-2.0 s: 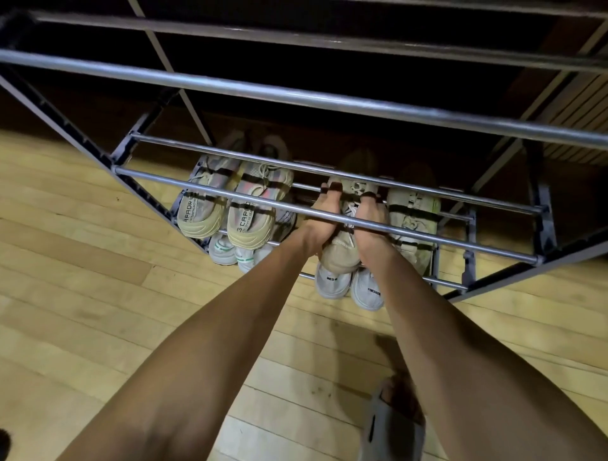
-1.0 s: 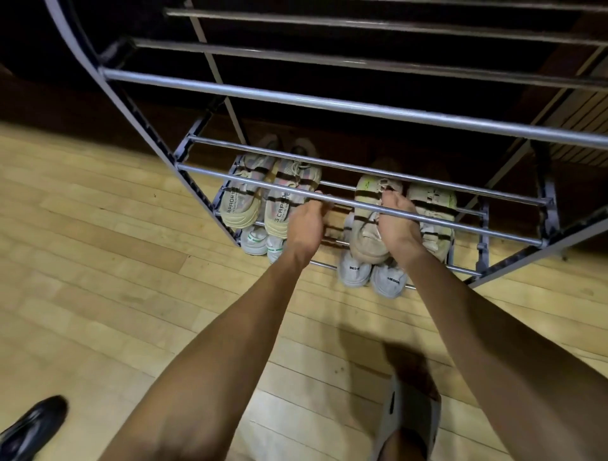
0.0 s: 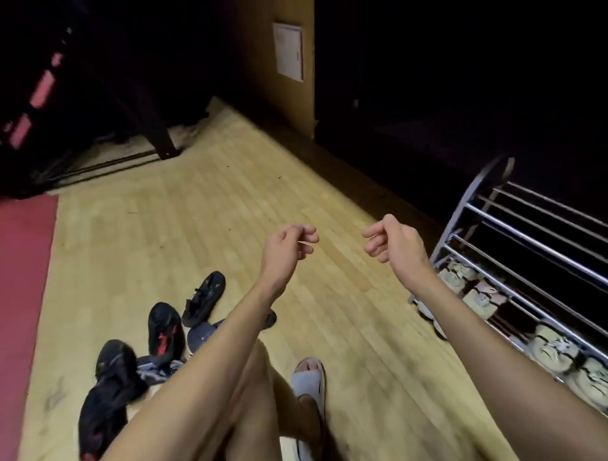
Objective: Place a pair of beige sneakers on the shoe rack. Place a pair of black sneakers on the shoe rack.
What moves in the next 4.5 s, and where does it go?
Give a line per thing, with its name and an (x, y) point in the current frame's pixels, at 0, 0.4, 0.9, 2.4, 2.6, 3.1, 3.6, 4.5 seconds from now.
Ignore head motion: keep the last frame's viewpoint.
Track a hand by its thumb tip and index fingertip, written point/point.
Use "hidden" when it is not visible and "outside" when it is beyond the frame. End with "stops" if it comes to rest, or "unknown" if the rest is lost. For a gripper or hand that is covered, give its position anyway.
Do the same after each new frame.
black sneaker with green stripes: hidden outside outside outside outside outside outside (163, 392)
left hand: (297, 229)/(315, 233) (133, 245)/(156, 243) (118, 268)/(137, 265) (127, 437)/(137, 431) (123, 444)/(132, 444) (112, 457)/(126, 459) outside (143, 411)/(150, 402)
right hand: (387, 221)/(364, 239) (240, 224)/(220, 249) (211, 232)/(193, 258) (156, 351)/(157, 370) (166, 352)/(168, 371) (176, 356)/(183, 371) (169, 359)/(177, 376) (182, 339)/(186, 351)

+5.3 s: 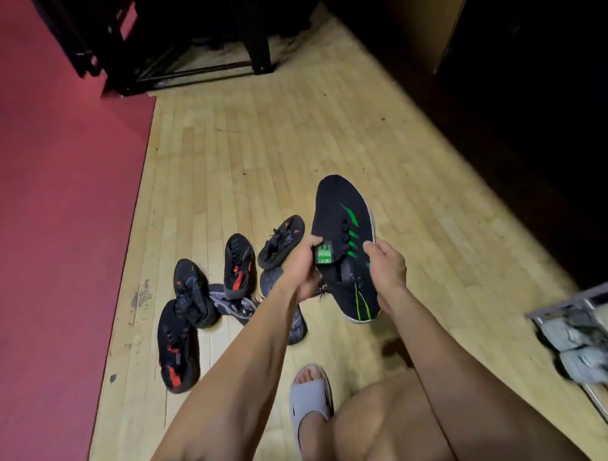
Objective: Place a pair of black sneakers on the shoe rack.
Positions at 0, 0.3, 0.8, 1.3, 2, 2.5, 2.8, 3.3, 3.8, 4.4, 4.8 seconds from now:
black sneaker with green stripes: (345, 249) (451, 236) outside outside outside outside outside outside outside outside outside
left hand: (324, 241)/(338, 241) (410, 205)/(447, 216) outside outside outside outside outside outside outside outside outside
right hand: (365, 247)/(356, 248) (474, 236)/(461, 243) outside outside outside outside outside outside outside outside outside

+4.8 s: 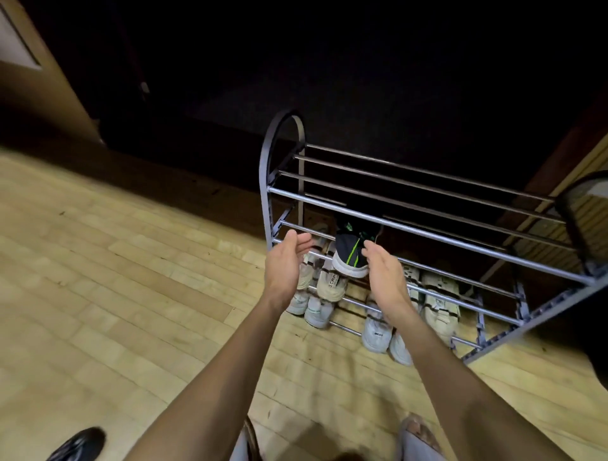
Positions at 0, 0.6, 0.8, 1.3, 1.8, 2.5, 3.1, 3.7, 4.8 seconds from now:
left hand: (291, 233)/(312, 237) outside/(27, 377) outside outside outside outside outside outside outside
right hand: (370, 248)/(364, 240) (178, 359)/(177, 348) outside/(13, 457) outside outside outside outside outside outside

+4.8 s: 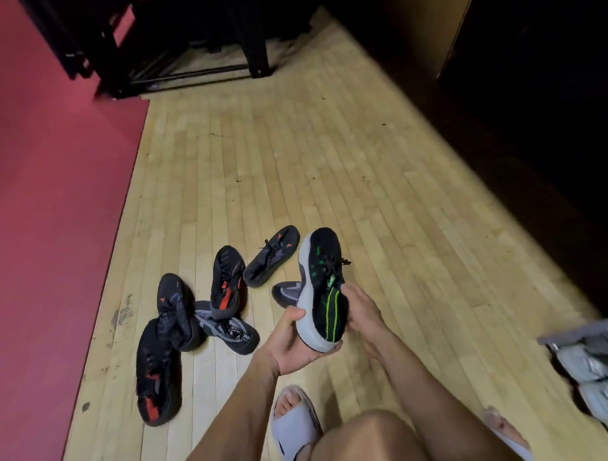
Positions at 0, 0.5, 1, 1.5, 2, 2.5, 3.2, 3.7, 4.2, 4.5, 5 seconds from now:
black sneaker with green stripes: (322, 288) (470, 283) outside outside outside outside outside outside outside stops
left hand: (320, 322)/(341, 311) (487, 347)/(496, 326) outside outside outside outside outside outside outside outside (548, 342)/outside
right hand: (342, 287)/(331, 286) (491, 311)/(490, 276) outside outside outside outside outside outside outside outside unknown

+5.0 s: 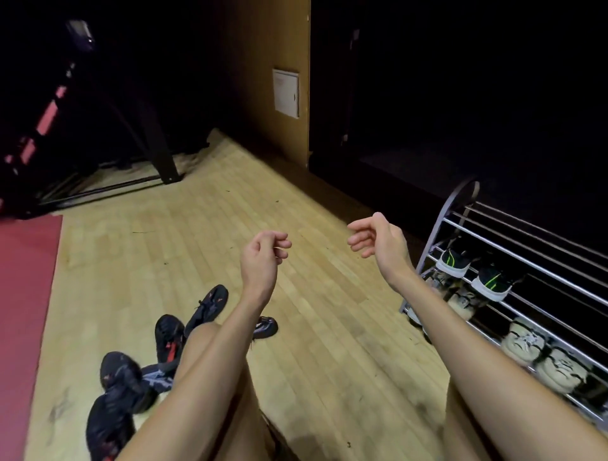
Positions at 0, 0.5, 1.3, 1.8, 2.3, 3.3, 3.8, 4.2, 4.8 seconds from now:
black sneaker with gray pattern: (263, 328) (263, 328) (263, 328) (263, 328) (245, 336) (281, 306) (309, 256) (343, 240) (423, 263)
left hand: (269, 237)/(286, 237) (230, 271)/(241, 268) (220, 312)/(228, 307) (229, 327)/(235, 327) (229, 326)/(236, 334) (261, 292)/(273, 295) (279, 245)/(295, 252) (311, 234)/(327, 233) (396, 250)/(410, 255)
right hand: (376, 217)/(349, 231) (304, 246)/(289, 255) (261, 283)/(256, 293) (264, 299)/(261, 308) (264, 308)/(266, 320) (286, 293)/(284, 310) (321, 250)/(317, 256) (364, 237)/(356, 242) (458, 260)/(433, 266)

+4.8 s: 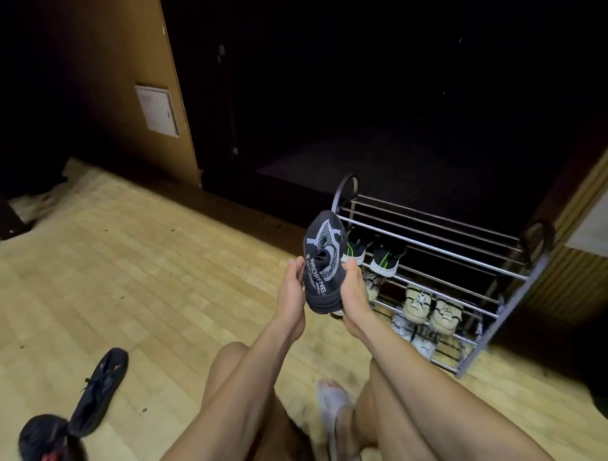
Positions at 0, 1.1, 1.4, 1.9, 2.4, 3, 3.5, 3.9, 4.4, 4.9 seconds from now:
black sneaker with gray pattern: (324, 262) (422, 280) (429, 277) (427, 276) (425, 275) (425, 275) (425, 275) (425, 275) hidden hidden
left hand: (294, 259)/(310, 259) (414, 270)/(431, 277) (420, 263)/(434, 275) (420, 258)/(434, 266) (409, 250)/(412, 258) (316, 242)/(334, 244) (174, 291)/(197, 294) (49, 340)/(71, 344) outside outside
right hand: (348, 255)/(332, 264) (442, 278)/(423, 284) (449, 274)/(434, 277) (451, 271)/(438, 283) (452, 269)/(437, 281) (410, 249)/(396, 244) (299, 246)/(310, 279) (183, 275)/(188, 310) (86, 324)/(77, 356) (87, 358)/(88, 384)

